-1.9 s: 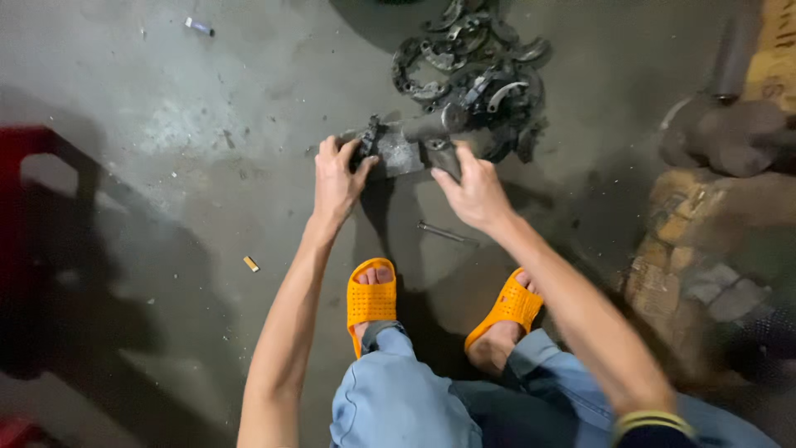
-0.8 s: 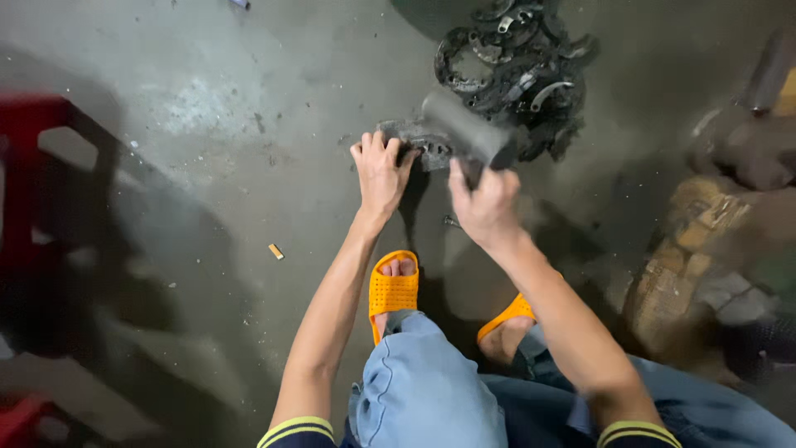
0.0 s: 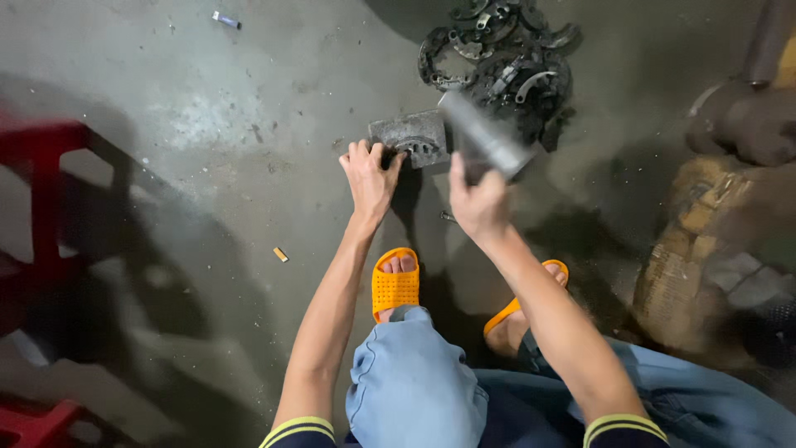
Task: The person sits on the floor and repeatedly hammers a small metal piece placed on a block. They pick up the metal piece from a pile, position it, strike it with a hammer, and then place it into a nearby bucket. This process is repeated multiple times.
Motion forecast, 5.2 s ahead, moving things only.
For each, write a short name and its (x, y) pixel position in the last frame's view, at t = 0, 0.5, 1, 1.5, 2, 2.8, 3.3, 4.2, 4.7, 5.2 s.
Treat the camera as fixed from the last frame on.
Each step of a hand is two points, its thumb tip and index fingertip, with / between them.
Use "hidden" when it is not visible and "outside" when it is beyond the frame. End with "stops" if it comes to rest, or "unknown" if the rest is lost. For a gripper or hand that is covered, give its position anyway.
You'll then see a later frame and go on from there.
metal hammer: (485, 142) (441, 142) (444, 127) (447, 148) (423, 132) (456, 154) (551, 154) (559, 196) stops
curved metal clutch shoe: (412, 146) (405, 149) (404, 143) (416, 154) (405, 153) (384, 186) (380, 161) hidden hidden hidden
curved metal clutch shoe: hidden hidden hidden hidden hidden hidden hidden hidden (418, 62) (427, 49)
small metal bracket: hidden hidden hidden hidden hidden hidden hidden (415, 56) (391, 22) (387, 23)
left hand: (403, 160)/(383, 163) (399, 159)/(381, 160) (394, 157)/(379, 161) (407, 159)/(396, 150) (403, 164)/(390, 159) (381, 201)/(375, 190) (375, 170)/(365, 169) (422, 61)/(420, 40) (397, 57)/(383, 31) (425, 70)/(412, 48)
right hand: (463, 163)/(469, 184) (445, 167)/(453, 167) (447, 169)/(451, 158) (446, 177)/(458, 168) (435, 170)/(443, 159) (455, 187)/(464, 181) (529, 169)/(542, 171) (540, 209)/(546, 214) (535, 210)/(541, 215) (537, 209)/(548, 212)

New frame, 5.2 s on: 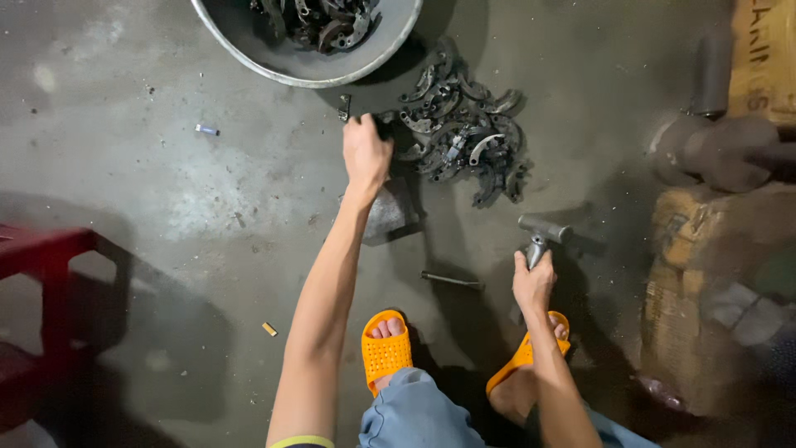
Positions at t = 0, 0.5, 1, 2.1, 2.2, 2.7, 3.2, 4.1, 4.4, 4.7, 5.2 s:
metal hammer: (540, 240) (547, 239) (547, 240) (401, 208) (409, 202) (416, 199) (533, 246) (530, 248) (531, 248) (533, 246) (405, 206)
curved metal clutch shoe: (384, 126) (386, 227) (385, 236) (365, 206) (374, 208) (368, 212) (356, 212) hidden hidden hidden hidden
curved metal clutch shoe: hidden (404, 156) (404, 156) (404, 156) (404, 156) (404, 156) (404, 156) (411, 154) (410, 148) (412, 146) (317, 218)
left hand: (387, 143)/(371, 127) (386, 235)/(389, 215) (385, 239)/(386, 228) (379, 229)/(369, 224) (378, 232)/(369, 226) (375, 236)/(366, 232) (355, 230)/(350, 223) (390, 172)/(397, 155) (391, 160)/(396, 156) (388, 168)/(395, 153) (314, 220)/(319, 225)
right hand: (520, 255)/(533, 257) (524, 250)/(531, 252) (521, 252)/(526, 261) (408, 232)/(414, 224) (409, 223)/(418, 206) (393, 220)/(415, 235) (510, 257)/(519, 264) (506, 261)/(512, 269) (508, 260)/(514, 267) (516, 258)/(524, 265) (400, 234)/(415, 222)

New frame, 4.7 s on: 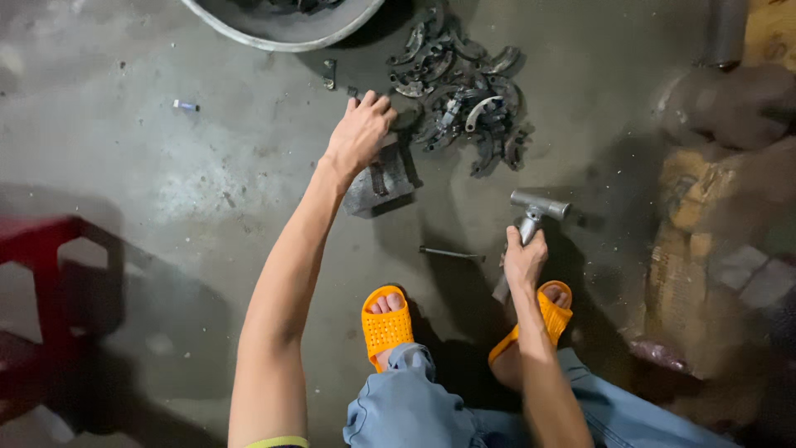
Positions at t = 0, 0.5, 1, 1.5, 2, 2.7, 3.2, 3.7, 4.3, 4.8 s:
metal hammer: (534, 215) (399, 179) (422, 188) (398, 183) (394, 173) (439, 174) (399, 171) (381, 140) (375, 178) (385, 156)
curved metal clutch shoe: (403, 115) (306, 194) (361, 182) (358, 183) (355, 184) (376, 196) (370, 185) stops
left hand: (380, 140)/(386, 123) (303, 196)/(308, 202) (372, 207)/(361, 195) (369, 205)/(360, 196) (368, 209)/(359, 199) (363, 191)/(367, 201) (367, 193)/(344, 178) (370, 190)/(352, 194) (369, 197)/(354, 198) (368, 199)/(348, 206)
right hand: (516, 228)/(525, 236) (394, 209)/(409, 195) (417, 215)/(427, 208) (403, 209)/(416, 208) (392, 199)/(406, 195) (437, 204)/(447, 201) (406, 202)/(419, 196) (384, 180)/(396, 158) (385, 207)/(399, 186) (383, 190)/(401, 185)

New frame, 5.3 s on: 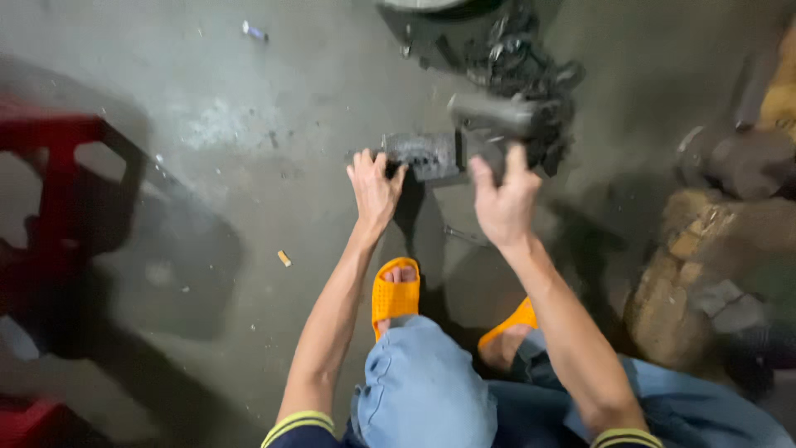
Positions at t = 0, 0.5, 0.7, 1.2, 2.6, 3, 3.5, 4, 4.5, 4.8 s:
metal hammer: (490, 124) (500, 139) (448, 146) (565, 202) (583, 194) (589, 196) (595, 201) (596, 197) (600, 200) (609, 180)
curved metal clutch shoe: (414, 158) (411, 157) (406, 156) (413, 155) (450, 174) stops
steel punch: (464, 234) (464, 234) (464, 234) (464, 234) (432, 189) (400, 169) (393, 153) (371, 133) (402, 145) (413, 146)
left hand: (405, 169)/(386, 172) (402, 169)/(385, 172) (400, 169)/(380, 172) (400, 188)/(402, 127) (399, 165)/(396, 172) (430, 182)/(419, 165) (401, 165)/(395, 160) (366, 128)/(367, 122) (419, 152)/(415, 143) (427, 153)/(418, 148)
right hand: (476, 161)/(495, 153) (479, 161)/(487, 179) (442, 176)/(456, 179) (593, 226)/(610, 209) (570, 224)/(594, 215) (580, 225)/(601, 216) (583, 228)/(603, 224) (583, 227)/(608, 218) (602, 226)/(620, 217) (585, 199)/(600, 195)

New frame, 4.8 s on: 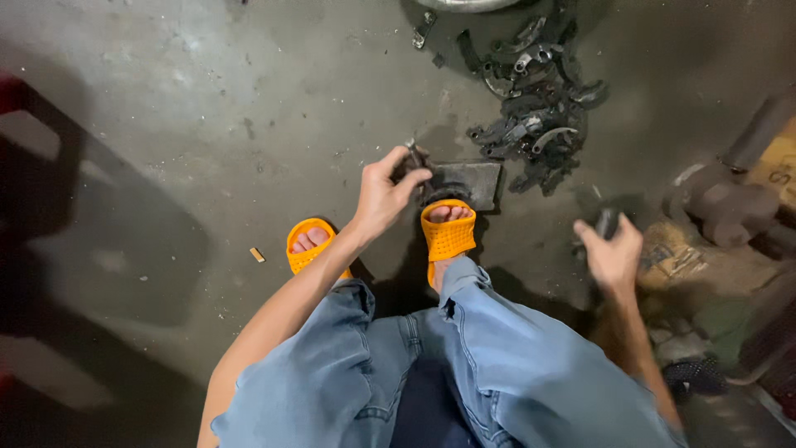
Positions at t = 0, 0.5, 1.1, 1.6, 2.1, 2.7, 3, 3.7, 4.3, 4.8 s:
metal hammer: (606, 218) (617, 136) (533, 185) (499, 197) (480, 195) (476, 189) (500, 189) (497, 189) (467, 196) (529, 146)
steel punch: (417, 162) (435, 173) (438, 178) (447, 188) (440, 184) (431, 180) (427, 178) (438, 179) (437, 181) (456, 177)
left hand: (431, 173)/(422, 165) (443, 178)/(442, 173) (446, 183)/(442, 181) (448, 199)/(439, 193) (446, 197)/(436, 200) (432, 196)/(449, 195) (436, 183)/(441, 174) (443, 186)/(449, 181) (443, 182)/(445, 184) (444, 189)/(451, 182)
right hand: (578, 232)/(593, 230) (589, 171)/(615, 173) (533, 205)/(546, 172) (507, 219)/(512, 181) (499, 212)/(485, 181) (491, 215)/(487, 183) (503, 216)/(505, 196) (506, 208)/(509, 208) (491, 210)/(479, 180) (529, 179)/(540, 158)

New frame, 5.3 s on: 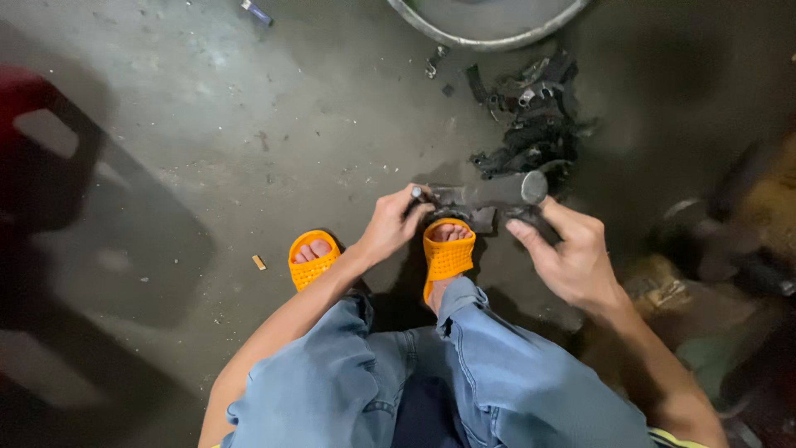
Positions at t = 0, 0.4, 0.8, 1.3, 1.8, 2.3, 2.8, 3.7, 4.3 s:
metal hammer: (507, 194) (490, 197) (454, 178) (505, 147) (464, 190) (471, 196) (518, 196) (561, 204) (545, 203)
steel punch: (418, 197) (433, 199) (440, 201) (448, 204) (451, 203) (454, 202) (457, 201) (471, 206) (466, 203)
left hand: (430, 203)/(433, 198) (442, 204)/(438, 206) (446, 205)/(438, 210) (449, 211)/(439, 217) (445, 210)/(438, 216) (446, 210)/(438, 220) (458, 209)/(456, 211) (456, 215)/(458, 216) (461, 209)/(465, 212)
right hand: (509, 224)/(524, 230) (496, 220)/(499, 203) (479, 199)/(466, 167) (498, 181)/(505, 167) (480, 216)/(479, 183) (488, 221)/(486, 188) (527, 226)/(531, 204) (523, 229)/(523, 208) (550, 229)/(554, 231)

